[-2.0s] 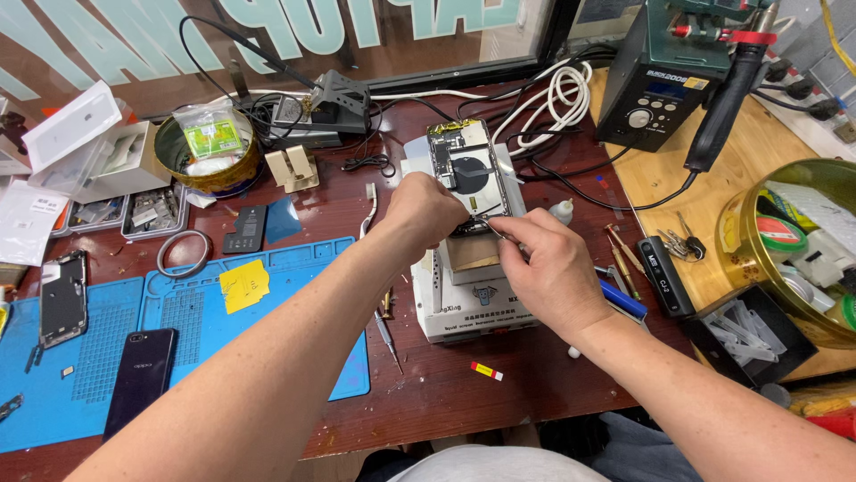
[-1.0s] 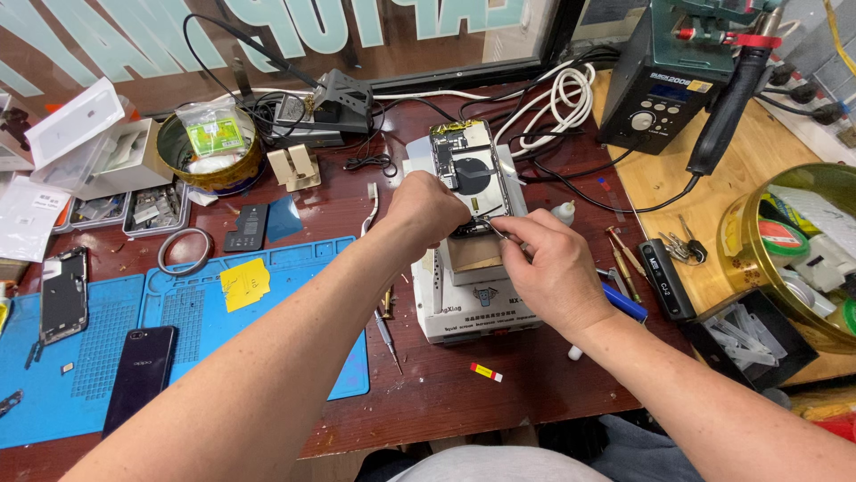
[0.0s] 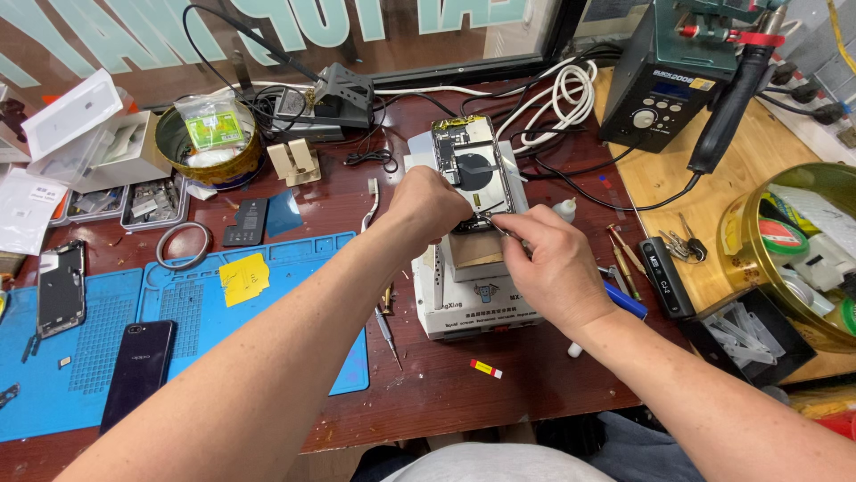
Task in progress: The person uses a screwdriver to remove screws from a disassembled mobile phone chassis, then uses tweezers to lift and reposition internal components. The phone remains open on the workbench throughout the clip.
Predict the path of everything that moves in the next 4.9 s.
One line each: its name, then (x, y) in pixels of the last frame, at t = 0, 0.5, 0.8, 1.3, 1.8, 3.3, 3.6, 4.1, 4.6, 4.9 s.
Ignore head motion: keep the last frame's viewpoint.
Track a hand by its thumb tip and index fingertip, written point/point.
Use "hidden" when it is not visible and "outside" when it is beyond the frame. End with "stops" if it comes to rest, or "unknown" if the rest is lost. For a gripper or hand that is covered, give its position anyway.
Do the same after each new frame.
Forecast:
metal tweezers: (510, 234) (520, 216) (521, 187) (478, 192) (470, 194) (471, 191) (471, 191) (474, 192) (469, 191) (532, 143)
left hand: (466, 212)/(457, 217) (468, 212)/(464, 210) (458, 207)/(451, 204) (451, 223)/(440, 210) (463, 224)/(439, 211) (465, 228)/(445, 213) (467, 228)/(444, 212) (458, 232)/(443, 211) (463, 218)/(442, 214) (466, 218)/(443, 213)
right hand: (507, 240)/(495, 220) (520, 228)/(517, 206) (506, 203)/(506, 192) (470, 218)/(473, 208) (469, 218)/(469, 209) (476, 229)/(476, 215) (476, 229)/(477, 215) (478, 228)/(477, 213) (476, 223)/(475, 213) (515, 178)/(518, 173)

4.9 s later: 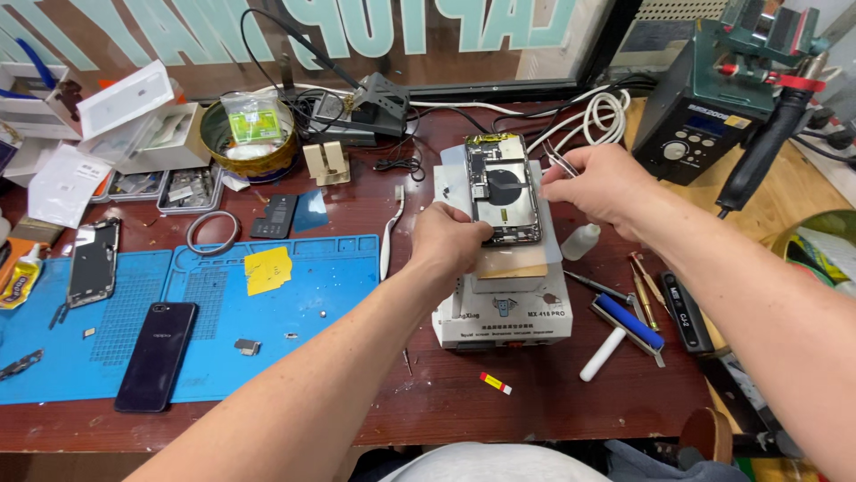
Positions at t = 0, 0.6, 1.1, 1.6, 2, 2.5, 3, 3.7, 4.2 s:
metal tweezers: (562, 162) (563, 191) (563, 190) (550, 184) (529, 180) (516, 187) (517, 191) (510, 191) (511, 198)
opened phone chassis: (503, 189) (505, 187) (505, 187) (508, 185) (506, 186) (504, 185) (502, 185) (491, 183) (482, 184)
right hand: (541, 194)/(545, 190) (538, 213)/(546, 210) (531, 217)/(541, 208) (533, 211)/(533, 199) (512, 219)/(519, 209) (504, 228)/(522, 217) (501, 228)/(520, 216) (495, 228)/(514, 219) (492, 229)/(510, 225)

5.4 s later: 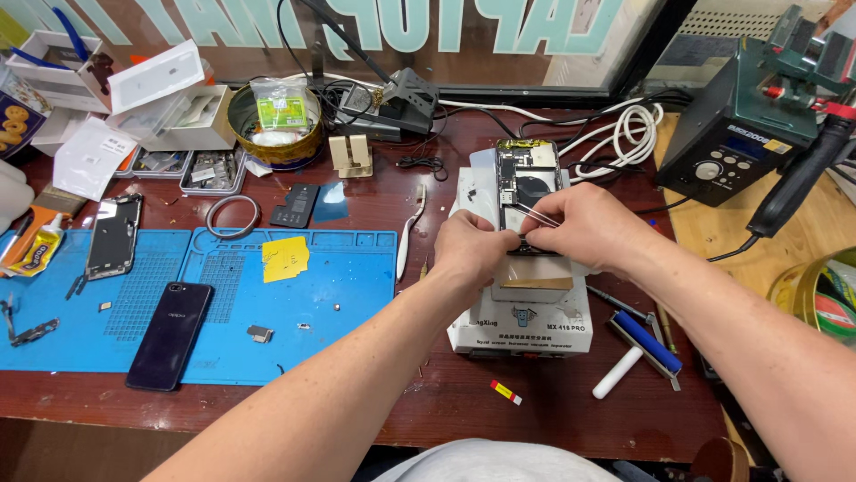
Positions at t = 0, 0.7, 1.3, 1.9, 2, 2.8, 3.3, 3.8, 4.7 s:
metal tweezers: (535, 214) (529, 214) (528, 214) (530, 212) (531, 212) (528, 209) (560, 186) (567, 213) (571, 209)
right hand: (530, 242)/(525, 237) (527, 241)/(522, 232) (526, 244)/(522, 235) (527, 242)/(523, 235) (526, 243)/(523, 235) (526, 243)/(524, 235) (549, 214)/(546, 210) (553, 242)/(551, 235) (558, 235)/(554, 234)

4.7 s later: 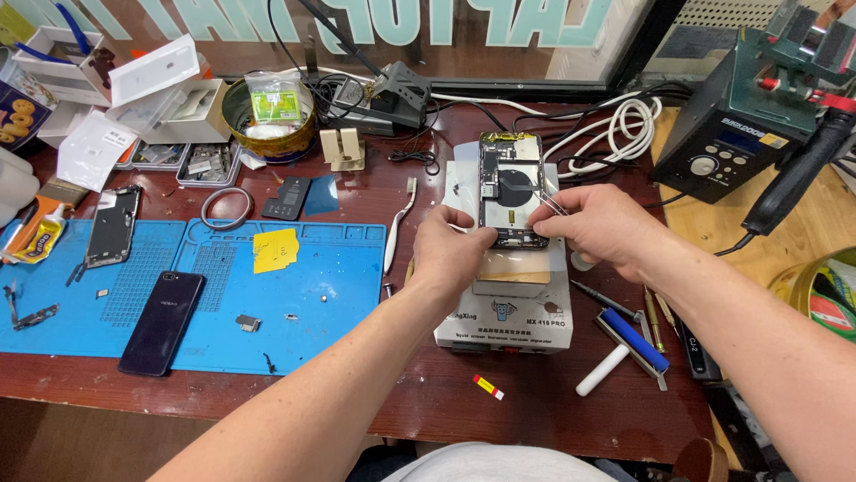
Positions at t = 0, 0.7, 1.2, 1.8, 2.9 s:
metal tweezers: (552, 204) (518, 204) (513, 205) (513, 204) (565, 195)
right hand: (539, 230)/(535, 228) (508, 235)/(512, 228) (506, 236)/(507, 228) (509, 236)/(507, 230) (544, 219)/(544, 217)

